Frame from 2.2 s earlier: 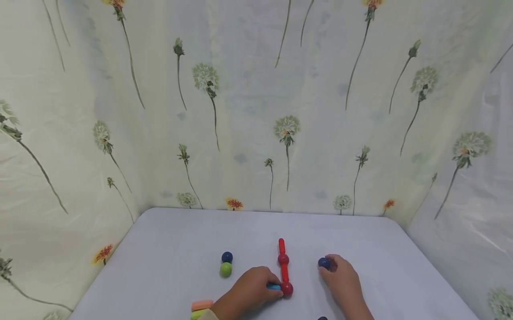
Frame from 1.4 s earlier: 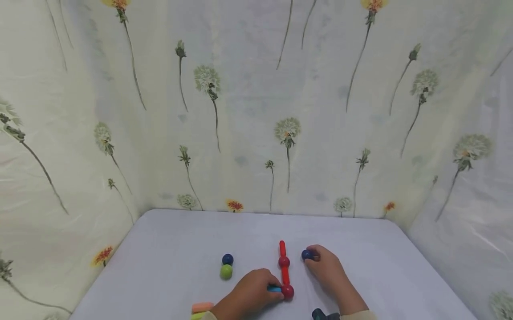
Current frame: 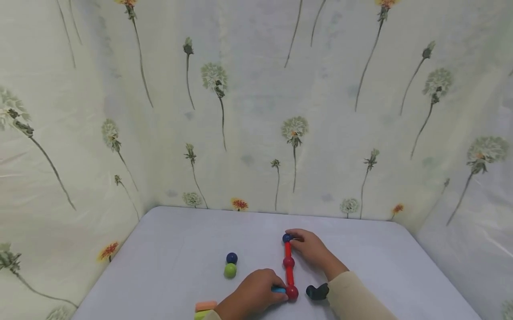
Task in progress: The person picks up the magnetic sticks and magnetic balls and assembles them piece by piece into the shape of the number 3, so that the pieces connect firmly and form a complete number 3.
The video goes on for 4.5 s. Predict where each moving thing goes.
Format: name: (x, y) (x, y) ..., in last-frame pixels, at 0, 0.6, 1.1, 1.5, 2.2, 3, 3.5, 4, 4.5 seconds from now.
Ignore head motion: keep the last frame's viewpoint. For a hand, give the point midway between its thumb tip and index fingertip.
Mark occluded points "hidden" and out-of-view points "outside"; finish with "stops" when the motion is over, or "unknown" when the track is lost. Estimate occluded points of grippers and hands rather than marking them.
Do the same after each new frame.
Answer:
peach magnetic stick: (206, 306) (206, 306) hidden hidden (202, 305) (202, 306) (219, 274) (247, 259) (263, 245)
left hand: (294, 292) (295, 283) (272, 278) (239, 298) (219, 299) (216, 302) (236, 272) (260, 256) (274, 244)

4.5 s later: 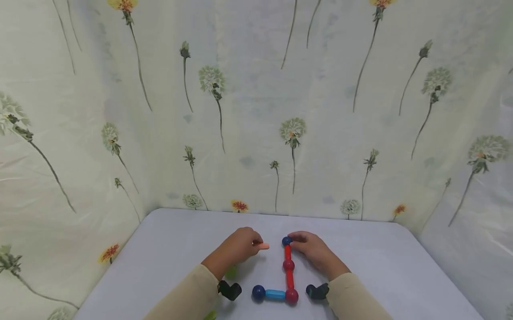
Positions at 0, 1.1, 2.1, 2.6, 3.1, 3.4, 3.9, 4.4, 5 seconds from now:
peach magnetic stick: (262, 246) (274, 242) stops
dark blue magnetic ball: (230, 259) (230, 259) (230, 259) (230, 259) (230, 259) (230, 259) (230, 259) (231, 259) (240, 254)
left hand: (272, 246) (282, 239) (276, 234) (255, 233) (248, 251) (246, 254) (244, 255) (244, 254) (252, 250)

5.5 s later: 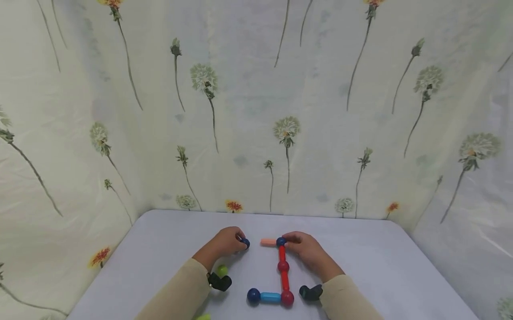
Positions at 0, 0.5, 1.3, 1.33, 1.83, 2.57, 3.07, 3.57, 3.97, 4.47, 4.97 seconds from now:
lime green magnetic stick: (204, 317) (204, 317) (204, 317) (204, 317) (204, 317) hidden hidden (201, 319) (202, 319) (207, 313) (237, 282)
left hand: (256, 241) (265, 239) (265, 239) (264, 239) (264, 239) (249, 239) (222, 301) (217, 317) (217, 317) (222, 310) (251, 281)
right hand: (292, 239) (292, 239) (296, 250) (296, 252) (292, 261) stops

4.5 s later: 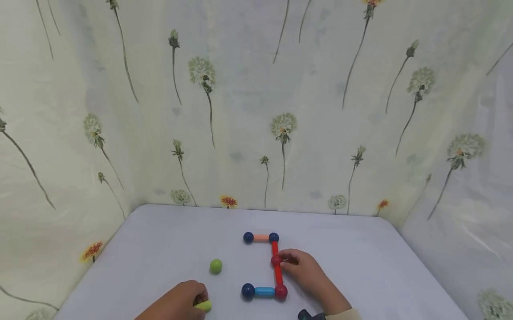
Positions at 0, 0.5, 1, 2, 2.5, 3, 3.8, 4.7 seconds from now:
lime green magnetic stick: (203, 307) (232, 276) (251, 262) (265, 262) stops
lime green magnetic ball: (216, 266) (216, 266) (216, 266) (216, 266) (215, 266) (215, 267) (228, 263) (248, 262)
left hand: (217, 304) (246, 275) (264, 262) (277, 260) (257, 244) (231, 257) (242, 259) (260, 258)

